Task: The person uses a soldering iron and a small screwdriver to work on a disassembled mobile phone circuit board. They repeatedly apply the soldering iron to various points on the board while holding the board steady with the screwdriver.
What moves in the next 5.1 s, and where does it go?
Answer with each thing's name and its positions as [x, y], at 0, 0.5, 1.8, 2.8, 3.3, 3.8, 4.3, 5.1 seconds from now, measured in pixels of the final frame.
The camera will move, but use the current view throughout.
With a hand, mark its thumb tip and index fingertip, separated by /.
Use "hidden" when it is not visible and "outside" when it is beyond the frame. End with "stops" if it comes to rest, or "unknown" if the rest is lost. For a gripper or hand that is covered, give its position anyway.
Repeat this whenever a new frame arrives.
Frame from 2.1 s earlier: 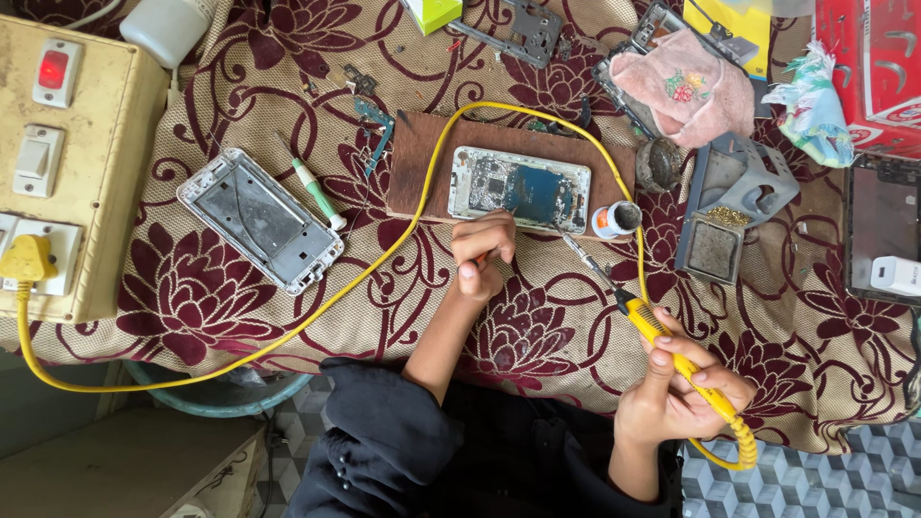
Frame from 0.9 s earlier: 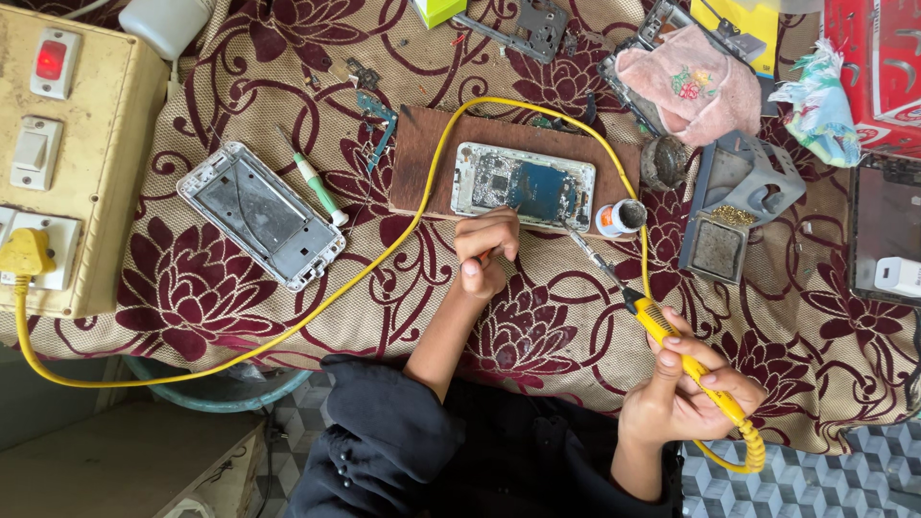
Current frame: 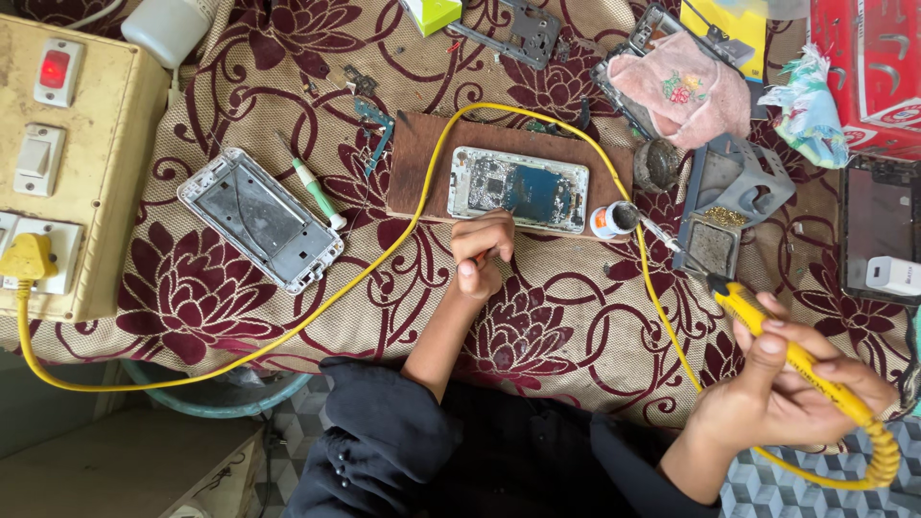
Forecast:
yellow soldering iron: [763, 325] [732, 257] [733, 284] [672, 317] [667, 314] stops
right hand: [778, 325]/[829, 361] [738, 248]/[787, 264] [742, 277]/[791, 303] [687, 323]/[721, 351] stops

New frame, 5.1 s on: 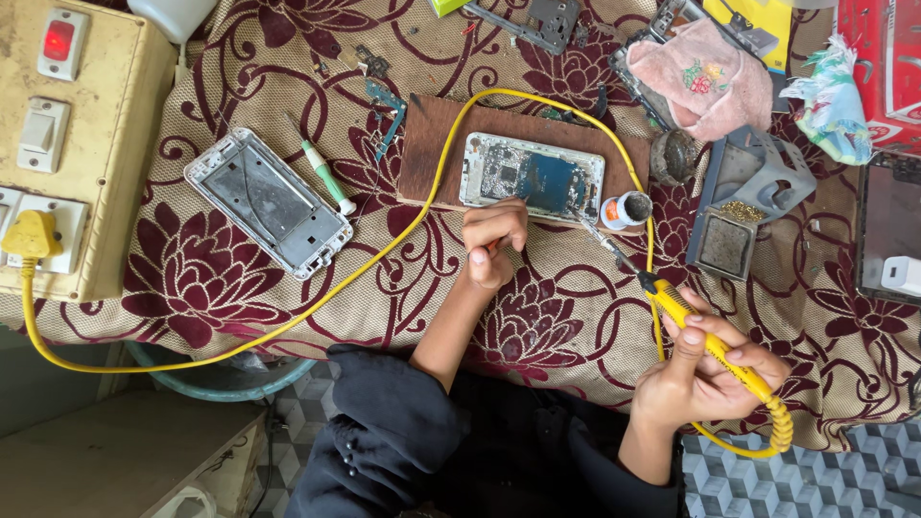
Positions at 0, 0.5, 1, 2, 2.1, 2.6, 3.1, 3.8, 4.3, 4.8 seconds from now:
yellow soldering iron: [678, 311] [676, 311] [675, 311] [676, 310] [677, 311] [682, 314] [774, 335] [735, 228] [739, 243] [808, 349]
right hand: [697, 324]/[731, 352] [696, 325]/[730, 353] [696, 327]/[732, 352] [696, 326]/[731, 352] [696, 327]/[732, 353] [703, 327]/[743, 353] [798, 338]/[842, 379] [739, 213]/[792, 228] [745, 239]/[792, 252] [848, 356]/[857, 376]

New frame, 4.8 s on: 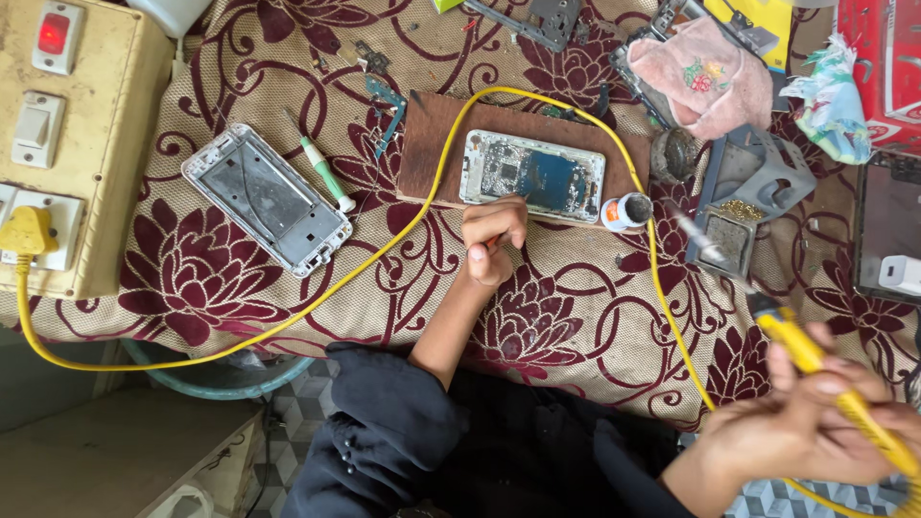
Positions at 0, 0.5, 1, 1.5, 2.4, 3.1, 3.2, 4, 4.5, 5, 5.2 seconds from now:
yellow soldering iron: [803, 348] [693, 323] [685, 321] stops
white phone frame with grey backing: [266, 200] [266, 200] [266, 200] [266, 200] [266, 200] [266, 200] [266, 200] [266, 200] [266, 200] [162, 299] hidden
right hand: [842, 356]/[851, 376] [710, 333]/[747, 362] [701, 333]/[737, 358] [704, 332]/[739, 360] [706, 331]/[743, 360] [705, 331]/[742, 360] [703, 332]/[740, 359] stops

